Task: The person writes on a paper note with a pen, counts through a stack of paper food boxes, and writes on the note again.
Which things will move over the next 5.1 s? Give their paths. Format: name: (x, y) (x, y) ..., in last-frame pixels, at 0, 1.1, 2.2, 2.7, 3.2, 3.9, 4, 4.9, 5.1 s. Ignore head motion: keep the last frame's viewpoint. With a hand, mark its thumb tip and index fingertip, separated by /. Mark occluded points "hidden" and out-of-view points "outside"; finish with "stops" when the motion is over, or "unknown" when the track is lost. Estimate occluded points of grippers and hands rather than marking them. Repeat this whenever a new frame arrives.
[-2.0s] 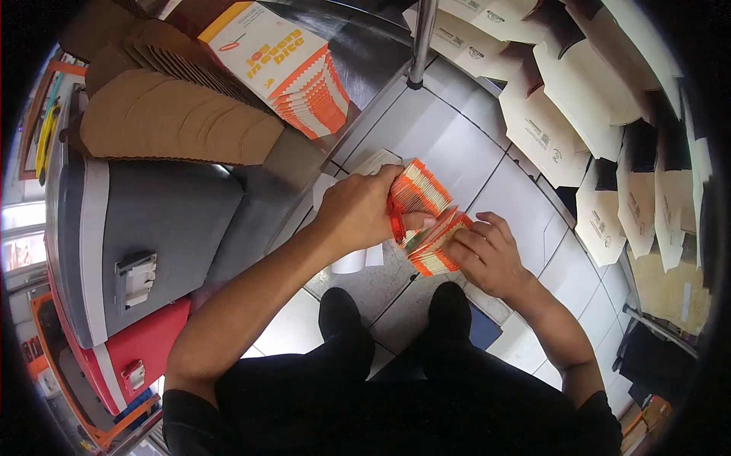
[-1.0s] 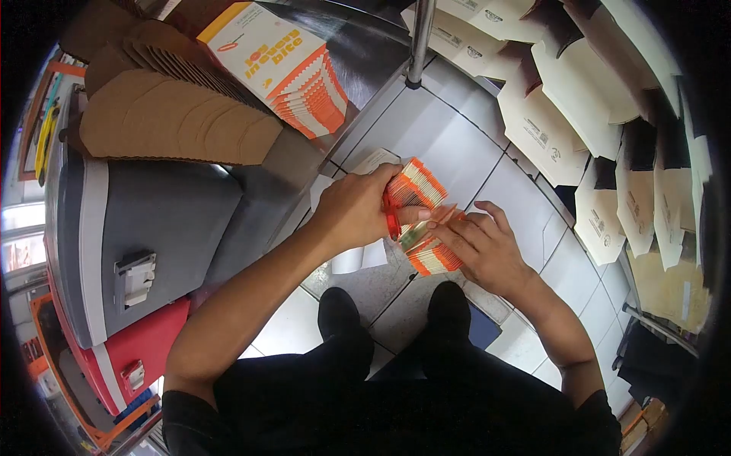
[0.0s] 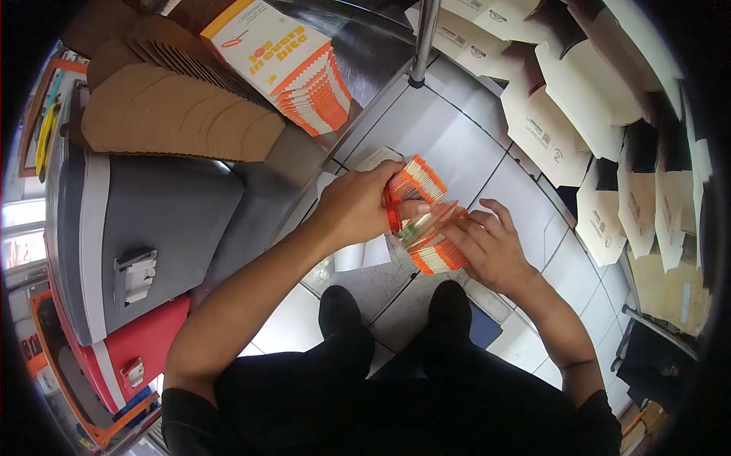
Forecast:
red pen: (392, 212) (390, 208) (389, 201) (387, 196) (387, 195) (386, 192) stops
left hand: (428, 213)/(398, 173) (427, 208)/(397, 174) (422, 200)/(397, 173) (420, 197)/(396, 174) (421, 195)/(395, 173) (418, 193)/(397, 173) (417, 193)/(397, 172) (413, 189)/(395, 169) (412, 189)/(394, 170)
right hand: (456, 248)/(439, 227) (457, 249)/(442, 235) (454, 251)/(443, 242) (454, 251)/(441, 241) (455, 253)/(438, 233) (456, 253)/(442, 236) (455, 253)/(440, 233) stops

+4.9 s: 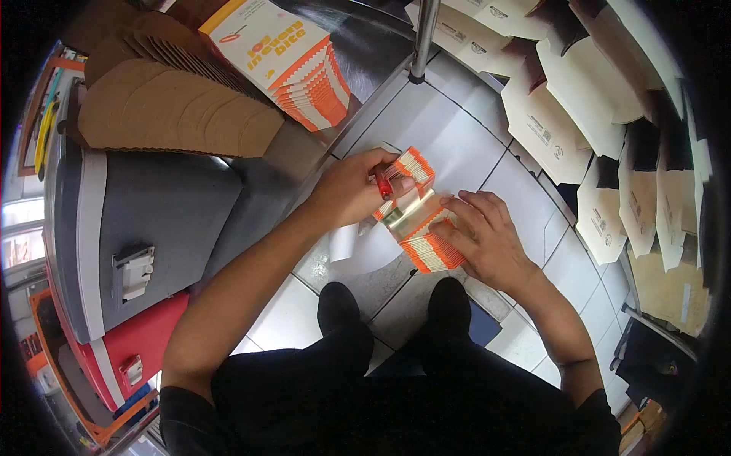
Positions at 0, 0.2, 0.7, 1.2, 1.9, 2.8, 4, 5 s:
red pen: (383, 185) (383, 183) (381, 179) (380, 178) (378, 176) (377, 174) stops

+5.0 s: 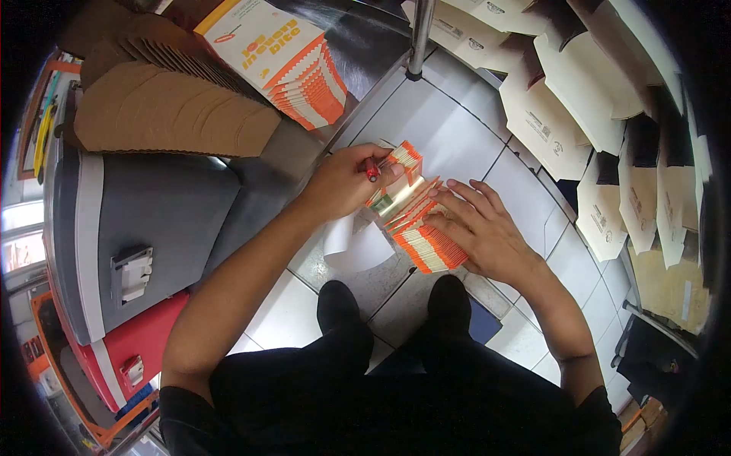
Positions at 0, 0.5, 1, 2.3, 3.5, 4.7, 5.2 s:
stack of orange and white paper food boxes: (413, 211) (415, 209) (415, 211) (426, 210) (466, 209) stops
red pen: (370, 170) (367, 168) (367, 169) (365, 168) (379, 205) stops
left hand: (402, 170)/(391, 163) (399, 169)/(390, 164) (397, 169)/(389, 162) (400, 169)/(391, 166) (420, 206)/(407, 174) stops
right hand: (451, 245)/(430, 220) (453, 248)/(432, 222) (455, 245)/(431, 222) (449, 248)/(424, 199) (453, 262)/(427, 215) (449, 262)/(425, 213) (454, 258)/(427, 213)

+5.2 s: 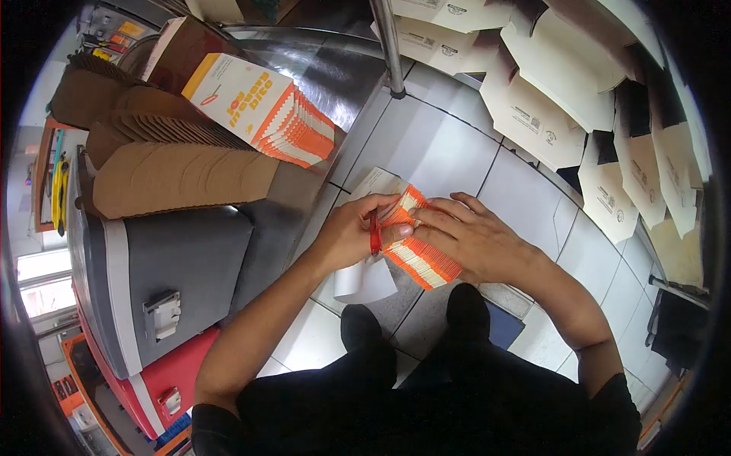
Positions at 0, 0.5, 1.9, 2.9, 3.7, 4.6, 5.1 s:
stack of orange and white paper food boxes: (416, 242) (401, 249) (285, 43) (297, 48) stops
red pen: (375, 233) (364, 226) (303, 285) (256, 352) (317, 323) (267, 351) (238, 366)
white paper note: (363, 279) (363, 297) (322, 331) (316, 275) (454, 172) (398, 200) (387, 230)
left hand: (410, 233)/(398, 203) (403, 241)/(397, 224) (327, 275)/(330, 277) (344, 288)/(255, 238) (380, 275)/(324, 241) unknown
right hand: (453, 270)/(417, 234) (439, 257)/(408, 227) (355, 72)/(325, 51) (391, 283)/(345, 288) (517, 77)/(427, 60) (405, 198)/(345, 183) (422, 229)/(342, 203)

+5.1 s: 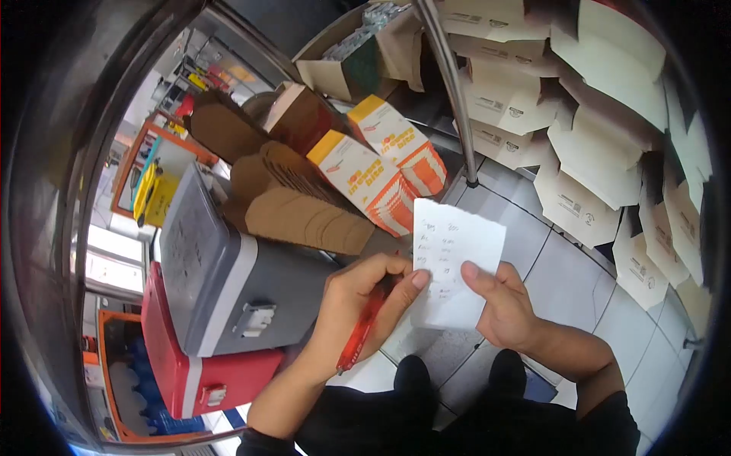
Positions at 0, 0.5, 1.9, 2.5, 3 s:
red pen: (361, 327) (410, 358) (416, 352) stops
white paper note: (455, 264) (446, 279) (452, 268) stops
left hand: (421, 282)/(407, 274) (443, 310)/(444, 294) (458, 298)/(447, 288) stops
right hand: (470, 264)/(435, 251) (465, 257)/(431, 243) (492, 251)/(441, 227) stops

